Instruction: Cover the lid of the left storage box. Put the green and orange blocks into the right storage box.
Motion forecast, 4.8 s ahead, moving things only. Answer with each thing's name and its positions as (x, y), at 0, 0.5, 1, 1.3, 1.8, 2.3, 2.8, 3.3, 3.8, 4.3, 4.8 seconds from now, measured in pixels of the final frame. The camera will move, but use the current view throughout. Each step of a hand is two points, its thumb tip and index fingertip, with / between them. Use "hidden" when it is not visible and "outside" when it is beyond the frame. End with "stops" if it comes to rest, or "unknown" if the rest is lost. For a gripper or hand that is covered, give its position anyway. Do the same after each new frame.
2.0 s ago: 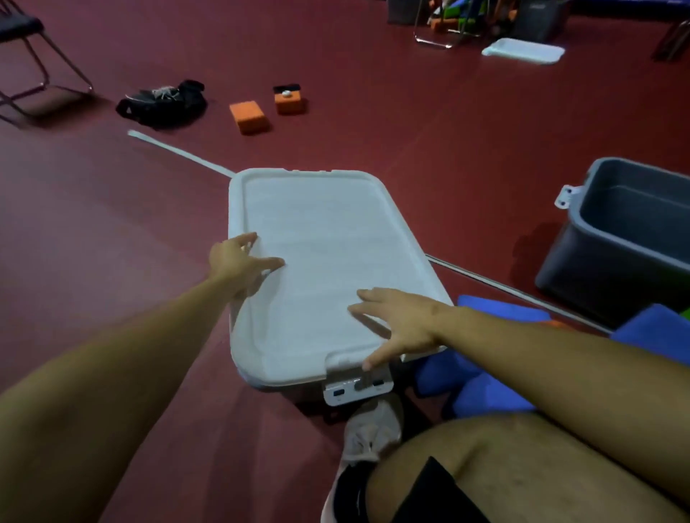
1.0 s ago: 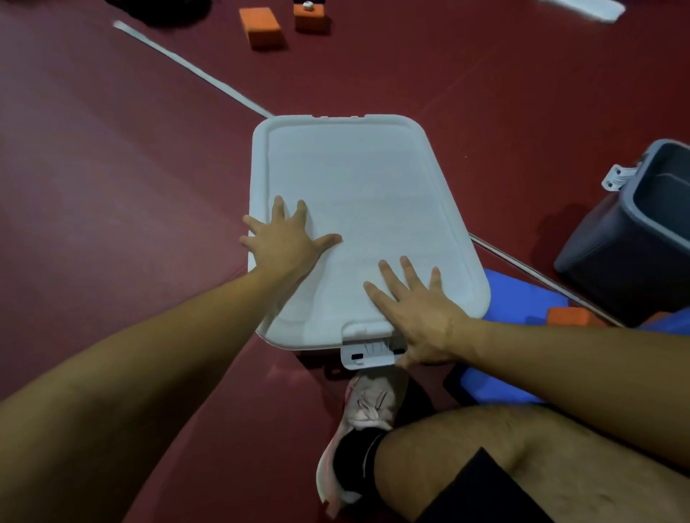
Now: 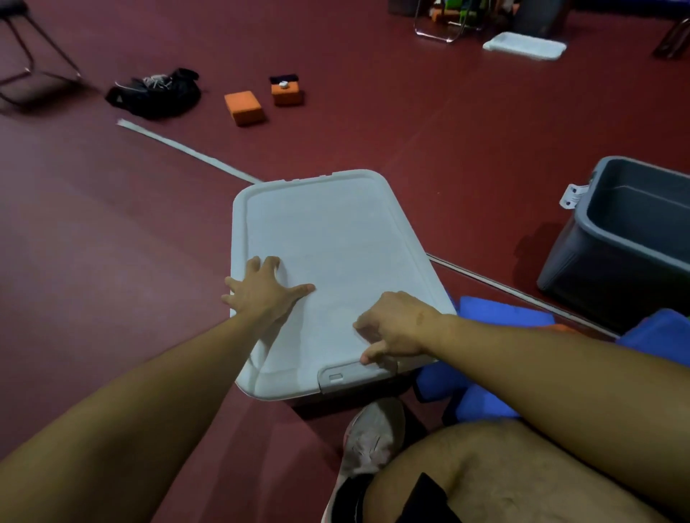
white box lid: (332, 280) (355, 275) (358, 255) (356, 247) (358, 242) (375, 237) (305, 252) (224, 254) (168, 229) hidden hidden
grey storage box: (345, 401) (362, 386) hidden hidden hidden hidden (302, 370) (219, 368) (274, 379) hidden hidden
left hand: (314, 286)/(278, 265) (342, 204)/(310, 192) (347, 185)/(316, 166) (346, 191)/(320, 183) (350, 185)/(321, 179) (362, 194)/(341, 176) (349, 203)/(327, 175) (287, 214)/(266, 184) (527, 168)/(502, 96) outside outside
right hand: (360, 361)/(376, 337) (343, 248)/(351, 217) (346, 232)/(355, 199) (345, 236)/(353, 200) (347, 235)/(362, 194) (398, 275)/(414, 228) (329, 271)/(359, 233) (278, 271)/(301, 237) (509, 243)/(559, 169) outside outside

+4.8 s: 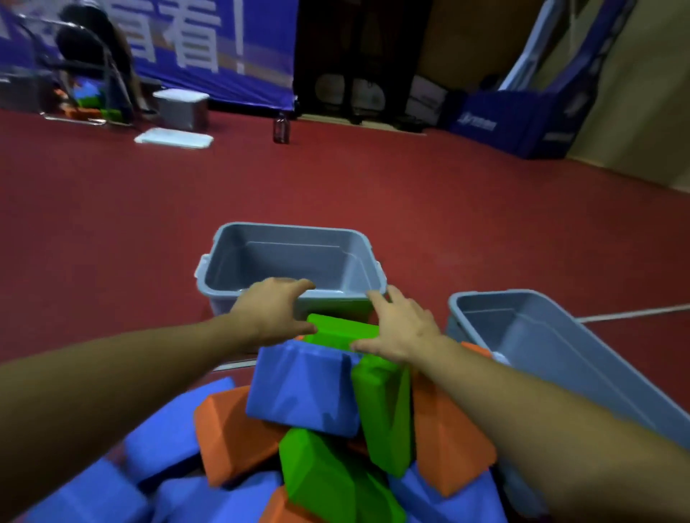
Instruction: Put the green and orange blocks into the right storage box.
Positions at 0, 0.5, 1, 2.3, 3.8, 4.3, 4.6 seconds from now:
green foam block: (384, 413) (384, 413) (384, 413) (414, 405) (670, 404) (657, 481) (636, 499)
orange foam block: (447, 434) (447, 434) (447, 434) (489, 426) outside outside outside
left hand: (318, 330)/(313, 285) (510, 387)/(476, 315) (470, 373)/(440, 328) (436, 380)/(449, 336) (627, 426)/(668, 382) (632, 478)/(657, 438) (619, 500)/(646, 457)
right hand: (348, 344)/(369, 289) (638, 416)/(665, 347) (520, 401)/(524, 325) (517, 422)/(489, 358) outside/(688, 472) outside outside

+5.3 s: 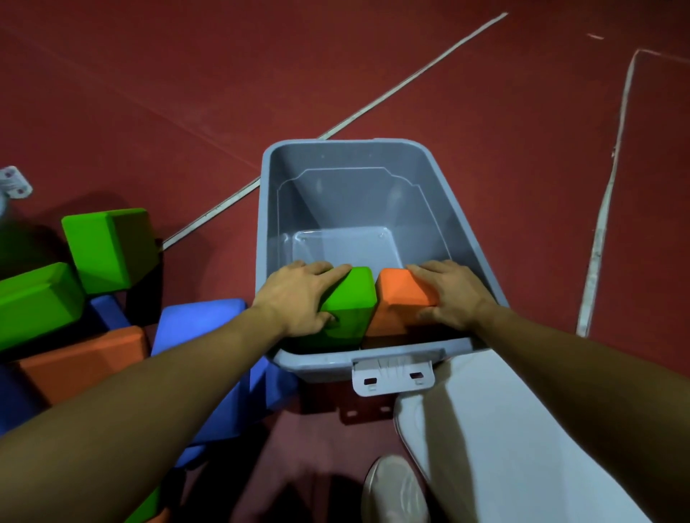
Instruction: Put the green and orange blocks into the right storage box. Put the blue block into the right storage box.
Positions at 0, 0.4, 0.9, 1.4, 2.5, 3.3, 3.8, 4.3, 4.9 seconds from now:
green foam block: (345, 305) (344, 310) (351, 308) (349, 307) (325, 302) stops
orange foam block: (403, 302) (399, 304) (396, 302) (394, 302) (443, 264) stops
blue foam block: (15, 399) (15, 399) (15, 399) (15, 399) (15, 399) outside (11, 354) (127, 130) (328, 162)
blue foam block: (203, 367) (203, 367) (203, 367) (203, 367) (203, 367) (203, 373) (174, 390) (197, 195) (390, 207)
left hand: (336, 316)/(349, 259) (336, 321)/(351, 264) (339, 323)/(356, 267) (338, 319)/(352, 266) (89, 335)/(83, 293) outside outside (62, 193)/outside (310, 199)/(287, 134)
right hand: (413, 317)/(408, 264) (413, 316)/(401, 264) (412, 317)/(399, 264) (411, 319)/(399, 269) (162, 330)/(158, 267) (168, 350)/(190, 299) (160, 348)/(166, 303) (213, 188)/(255, 139) (402, 212)/(426, 163)

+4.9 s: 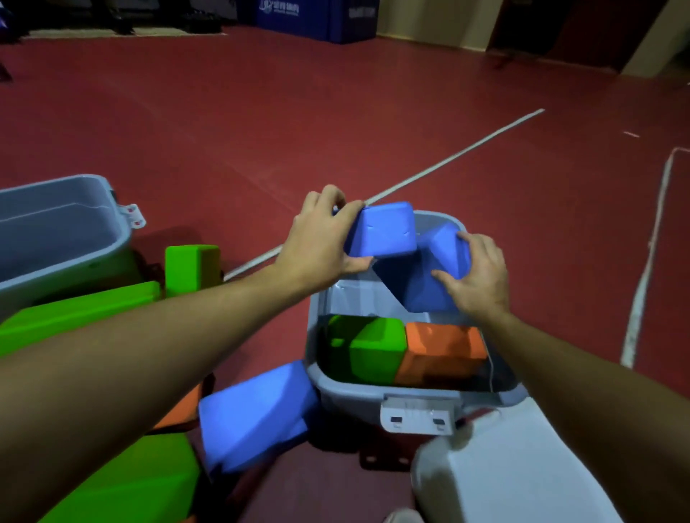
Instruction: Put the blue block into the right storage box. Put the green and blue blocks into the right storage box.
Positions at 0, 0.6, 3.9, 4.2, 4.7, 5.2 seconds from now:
blue foam block: (381, 230) (384, 291) (350, 310) stops
blue foam block: (426, 270) (434, 298) (421, 314) stops
green foam block: (129, 482) (129, 482) (139, 462) (128, 449) (78, 402) (114, 323)
blue foam block: (259, 414) (259, 414) (247, 440) (230, 419) (205, 361) (188, 328)
left hand: (368, 258)/(356, 210) (379, 295)/(383, 264) (120, 447)/(154, 418) (99, 458)/(147, 386) (57, 398)/(85, 337) (27, 334)/(42, 271)
right hand: (435, 274)/(458, 238) (437, 313)/(431, 275) (226, 441)/(215, 389) (219, 426)/(213, 373) (215, 360)/(226, 293) (203, 338)/(231, 293)

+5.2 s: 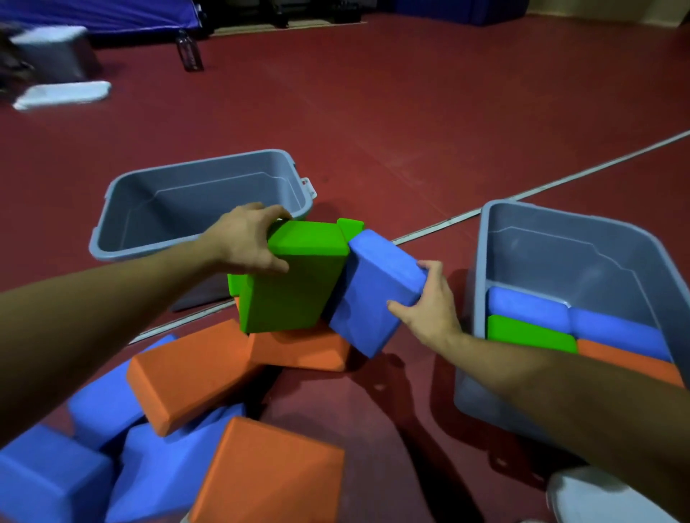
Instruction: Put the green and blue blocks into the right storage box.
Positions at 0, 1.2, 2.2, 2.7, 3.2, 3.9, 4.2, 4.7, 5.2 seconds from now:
grey storage box: (571, 313) (571, 313) (538, 331) (460, 357) (457, 358) (462, 349) stops
green foam block: (528, 334) (528, 334) (528, 334) (528, 334) (528, 334) (528, 334) (528, 334) (422, 378) (422, 381)
orange foam block: (631, 362) (631, 362) (631, 362) (631, 362) (631, 362) (631, 362) (631, 362) (512, 403) (510, 405)
blue foam block: (528, 308) (528, 308) (528, 308) (528, 308) (528, 308) (435, 337) (437, 337) (442, 340) (444, 341)
blue foam block: (620, 333) (620, 333) (620, 333) (620, 333) (620, 333) (494, 356) (493, 355) stops
green foam block: (293, 275) (567, 195) (489, 269) (417, 293) (423, 301) (425, 303) (427, 304) (418, 304) (418, 305)
blue foam block: (375, 291) (629, 231) (577, 281) (504, 301) (499, 319) (481, 321) stops
left hand: (289, 268)/(290, 223) (578, 221)/(577, 159) (494, 284)/(494, 239) (409, 310)/(411, 260) (416, 309)/(419, 266) (444, 334)/(426, 279) (441, 344)/(434, 287) (451, 373)/(445, 303) (458, 373)/(446, 303)
right hand: (389, 303)/(416, 268) (662, 263)/outside (613, 304)/(650, 268) (531, 327)/(558, 283) (532, 343)/(527, 297) (497, 360)/(499, 320) (497, 360)/(499, 322) (504, 383)/(492, 319) (501, 384)/(490, 322)

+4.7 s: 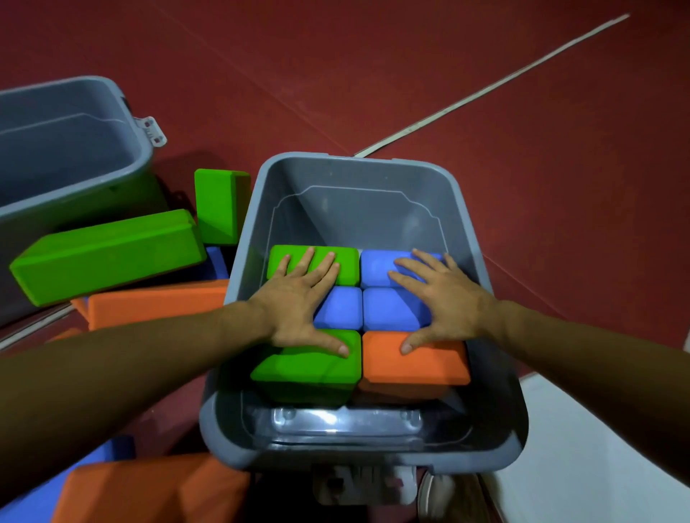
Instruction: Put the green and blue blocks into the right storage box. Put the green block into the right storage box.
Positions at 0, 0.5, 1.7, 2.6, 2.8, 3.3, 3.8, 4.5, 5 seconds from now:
blue foam block: (336, 308) (340, 307) (314, 305) stops
blue foam block: (395, 308) (394, 309) (411, 312) stops
green foam block: (108, 256) (108, 256) (75, 251) (48, 247) (11, 221) outside (320, 86) (323, 201) (324, 218)
green foam block: (221, 206) (221, 206) (221, 206) (204, 200) (184, 170) (261, 57) (423, 146) (405, 216) (397, 227)
left hand: (346, 349)/(338, 262) (355, 345)/(340, 262) (160, 237)/(151, 193) (143, 275)/(120, 210) (103, 255)/(56, 193) (58, 83)/outside (295, 112)/(260, 23) (284, 222)/(304, 164) (318, 236)/(294, 181)
right hand: (404, 348)/(392, 271) (401, 350)/(391, 274) (182, 232)/(187, 165) (183, 204)/(189, 166) (163, 180)/(178, 133) (245, 64)/outside (428, 163)/(457, 75) (418, 233)/(395, 178) (422, 239)/(381, 201)

